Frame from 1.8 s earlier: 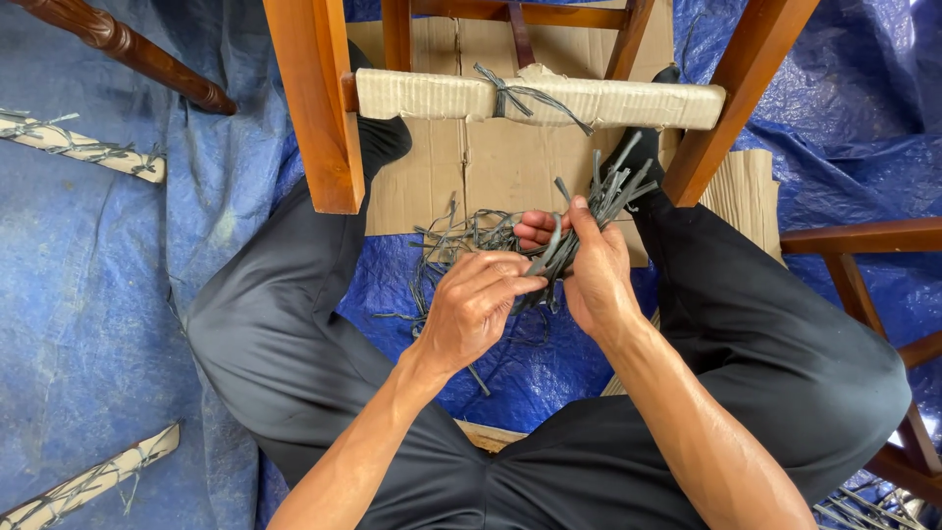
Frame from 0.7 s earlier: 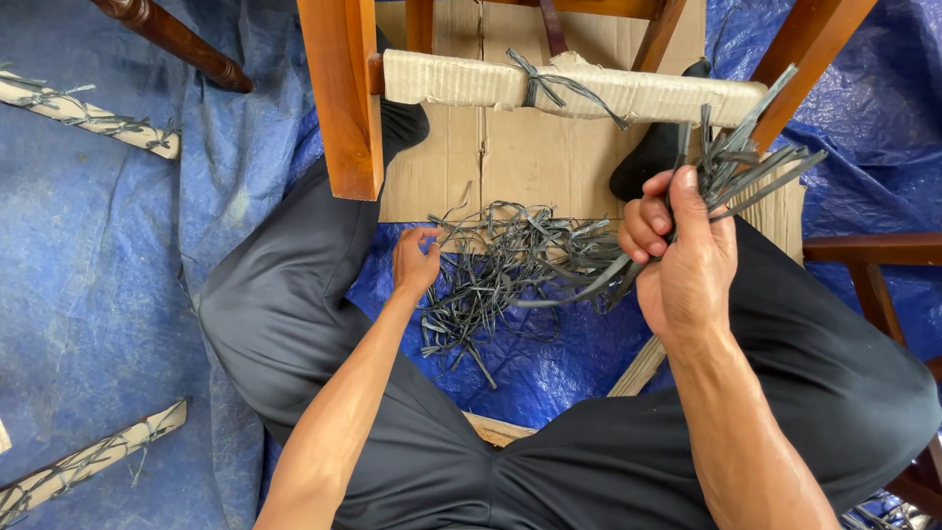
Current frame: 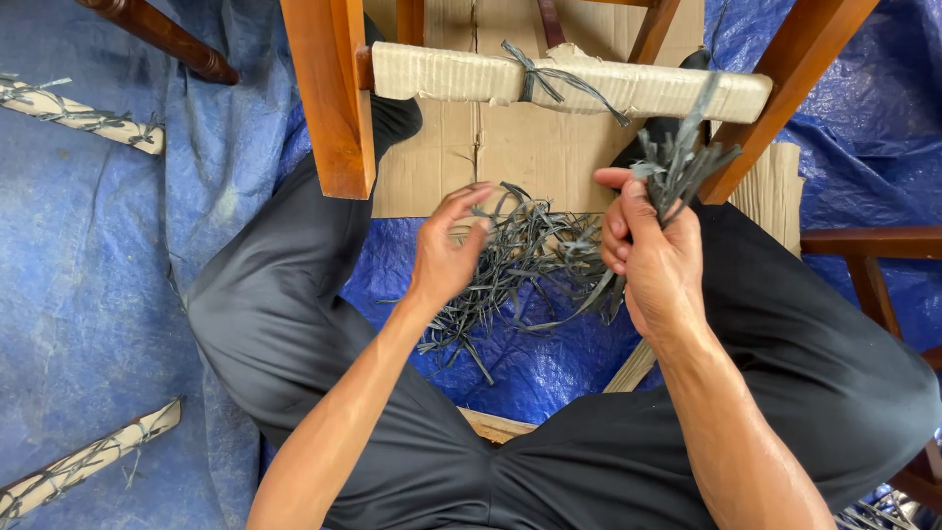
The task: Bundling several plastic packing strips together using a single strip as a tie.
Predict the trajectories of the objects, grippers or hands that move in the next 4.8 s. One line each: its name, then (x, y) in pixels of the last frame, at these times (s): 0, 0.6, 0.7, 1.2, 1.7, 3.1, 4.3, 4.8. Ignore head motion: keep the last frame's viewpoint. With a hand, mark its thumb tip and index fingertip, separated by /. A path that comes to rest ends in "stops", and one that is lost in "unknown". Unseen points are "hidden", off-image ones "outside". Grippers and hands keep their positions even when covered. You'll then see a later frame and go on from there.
bundle of grey plastic strips: (655, 206) (660, 208) (685, 203) (761, 203) (746, 211) (634, 237) (686, 234) (690, 226)
left hand: (486, 223)/(491, 189) (569, 269)/(594, 252) (554, 254)/(575, 245) (468, 264)/(466, 248) (462, 251)/(464, 237) (446, 211)/(451, 208) (440, 238)/(445, 236) (435, 239)/(435, 237)
right hand: (632, 181)/(603, 183) (635, 195)/(618, 214) (664, 181)/(645, 210) (790, 167)/(738, 211) (769, 166)/(722, 205) (616, 201)/(616, 245) (694, 193)/(664, 245) (692, 182)/(662, 229)

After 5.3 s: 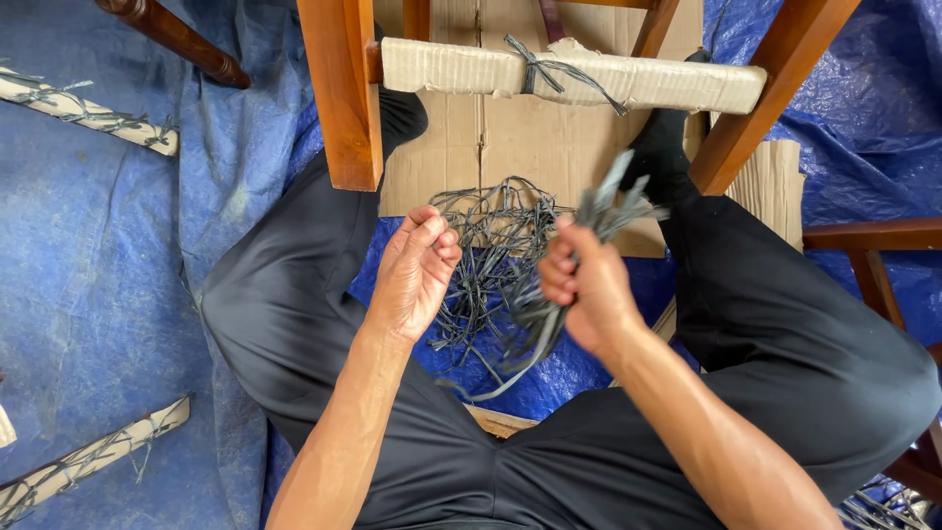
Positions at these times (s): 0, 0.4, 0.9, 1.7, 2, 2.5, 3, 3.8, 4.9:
bundle of grey plastic strips: (577, 253) (593, 238) (606, 231) (558, 256) (527, 276) (532, 259) (614, 227) (786, 220) (757, 221)
single grey plastic strip: hidden hidden hidden hidden (542, 205) (446, 164) (366, 230) hidden hidden
single grey plastic strip: hidden hidden hidden hidden hidden hidden hidden (475, 358) (478, 332)
left hand: (434, 221)/(432, 214) (448, 226)/(451, 213) (450, 226)/(453, 212) (496, 251)/(508, 245) (516, 184)/(564, 209) (296, 5)/(326, 41) (543, 246)/(552, 250) (487, 283)/(478, 284) (474, 341)/(472, 320)
right hand: (568, 216)/(575, 248) (574, 212)/(575, 247) (586, 207)/(579, 234) (543, 261)/(529, 261) (521, 286)/(507, 286) (518, 267)/(517, 285) (595, 215)/(567, 242) (862, 182)/(786, 233) (738, 178)/(745, 220)

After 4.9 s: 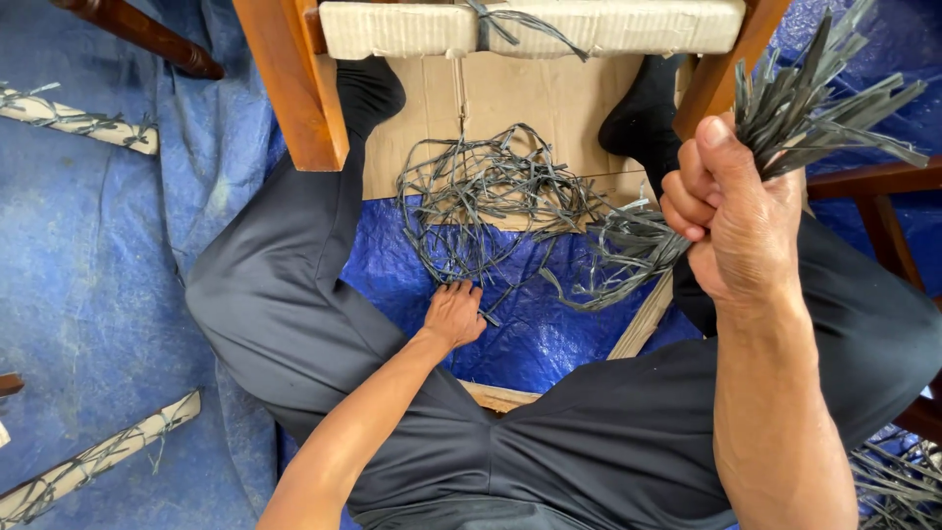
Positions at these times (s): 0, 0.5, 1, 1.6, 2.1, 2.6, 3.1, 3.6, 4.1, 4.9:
bundle of grey plastic strips: (736, 165) (736, 163) (642, 194) (669, 192) (696, 182) (770, 170) (731, 170) (731, 174) (779, 180) (639, 185)
single grey plastic strip: (478, 309) (486, 289) (512, 172) (532, 168) (639, 203) hidden hidden hidden hidden hidden
left hand: (477, 318)/(473, 298) (497, 300)/(484, 297) (543, 218)/(522, 223) (567, 192)/(575, 185) (635, 226)/(617, 212) (529, 323)/(527, 297) (536, 228)/(542, 187) (632, 247)/(654, 214) (489, 234)/(488, 227) (551, 240)/(558, 198)
right hand: (712, 119)/(724, 166) (719, 107)/(727, 172) (590, 198)/(579, 197) (620, 184)/(610, 181) (672, 196)/(658, 173) (761, 133)/(727, 183) (727, 127)/(697, 166) (683, 164)/(679, 186) (805, 141)/(749, 182) (620, 155)/(598, 171)

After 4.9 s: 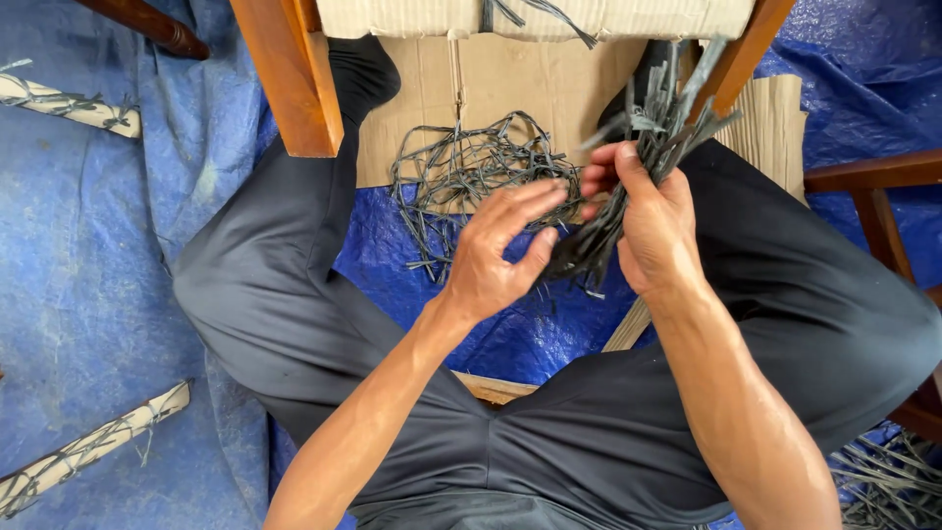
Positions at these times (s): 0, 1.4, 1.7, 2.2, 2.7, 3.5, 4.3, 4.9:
bundle of grey plastic strips: (640, 177) (749, 148) (741, 151) (620, 191) (627, 191) (662, 179) (617, 197) (621, 197)
single grey plastic strip: hidden (541, 139) (540, 120) (539, 144) (554, 218) hidden hidden hidden
left hand: (550, 233)/(558, 191) (528, 150)/(528, 156) (522, 130)/(529, 126) (500, 178)/(504, 160) (525, 247)/(534, 229) (522, 278)/(532, 267) (559, 172)/(589, 158) (597, 159)/(612, 120)
right hand: (621, 146)/(598, 162) (753, 120)/(727, 140) (730, 121)/(729, 141) (613, 160)/(576, 175) (616, 159)/(591, 152) (660, 195)/(663, 101) (585, 215)/(571, 156) (618, 204)/(604, 152)

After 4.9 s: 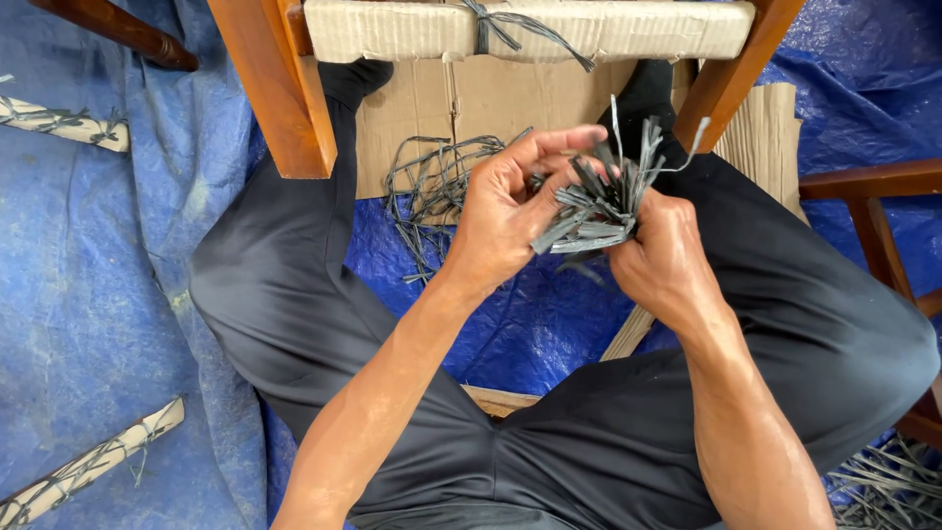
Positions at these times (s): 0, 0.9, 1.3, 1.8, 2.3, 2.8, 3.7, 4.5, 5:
bundle of grey plastic strips: (611, 209) (678, 197) (678, 191) (631, 188) (598, 204) (633, 200) (693, 200) (697, 171) (624, 193)
single grey plastic strip: hidden (462, 214) (411, 213) (433, 204) (530, 242) (561, 261) hidden hidden hidden
single grey plastic strip: hidden hidden hidden hidden hidden hidden hidden (450, 167) (486, 180)
left hand: (584, 173)/(600, 134) (475, 214)/(462, 201) (414, 213)/(400, 212) (440, 219)/(451, 214) (526, 260)/(539, 259) (540, 282)/(551, 287) (489, 247)/(491, 236) (447, 173)/(441, 165) (495, 181)/(485, 175)
right hand: (608, 215)/(593, 164) (653, 185)/(645, 178) (666, 192)/(641, 185) (636, 212)/(605, 179) (567, 194)/(542, 201) (613, 183)/(588, 203) (679, 187)/(685, 184) (658, 160)/(673, 175) (610, 163)/(585, 157)

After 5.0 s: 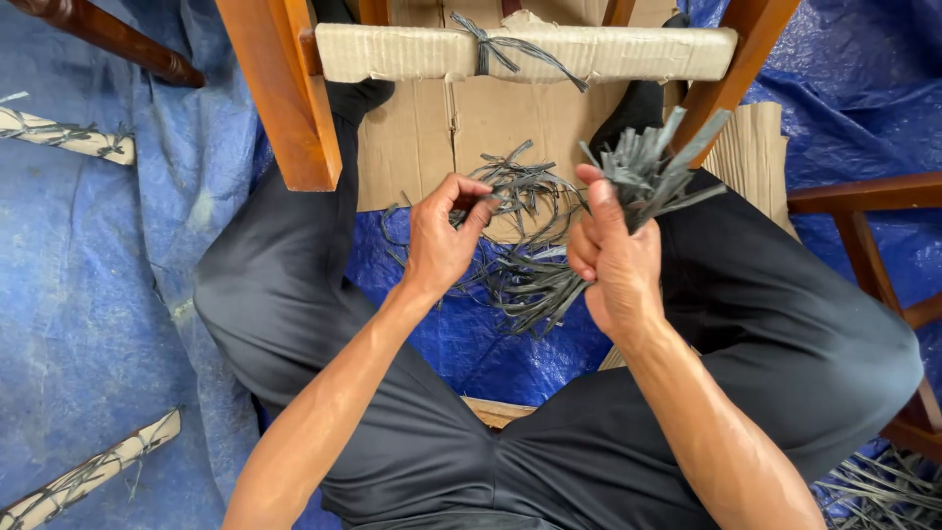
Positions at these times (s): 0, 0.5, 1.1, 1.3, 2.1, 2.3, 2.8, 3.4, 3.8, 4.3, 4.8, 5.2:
bundle of grey plastic strips: (618, 213) (630, 229) (610, 221) (648, 216) (609, 223) (599, 227) (604, 225) (607, 221) (620, 220) (655, 209) (728, 210) (731, 198)
single grey plastic strip: (486, 199) (457, 180) (537, 242) (553, 235) (546, 278) (536, 286) (532, 280) (535, 269) (532, 263) hidden hidden hidden
left hand: (494, 200)/(484, 194) (467, 199)/(473, 205) (530, 258)/(523, 256) (511, 256)/(506, 256) (530, 281)/(521, 275) (528, 282)/(517, 273) (521, 282)/(510, 273) (512, 278)/(530, 265) (511, 270)/(521, 271) (613, 202)/(613, 193) (549, 148)/(539, 125) (467, 242)/(448, 214)
right hand: (605, 185)/(581, 178) (641, 187)/(608, 199) (595, 197)/(575, 205) (645, 185)/(632, 202) (592, 193)/(567, 185) (573, 199)/(559, 211) (581, 198)/(565, 213) (583, 200)/(571, 226) (602, 200)/(596, 233) (621, 212)/(610, 209) (755, 167)/(703, 190) (732, 178)/(708, 197)

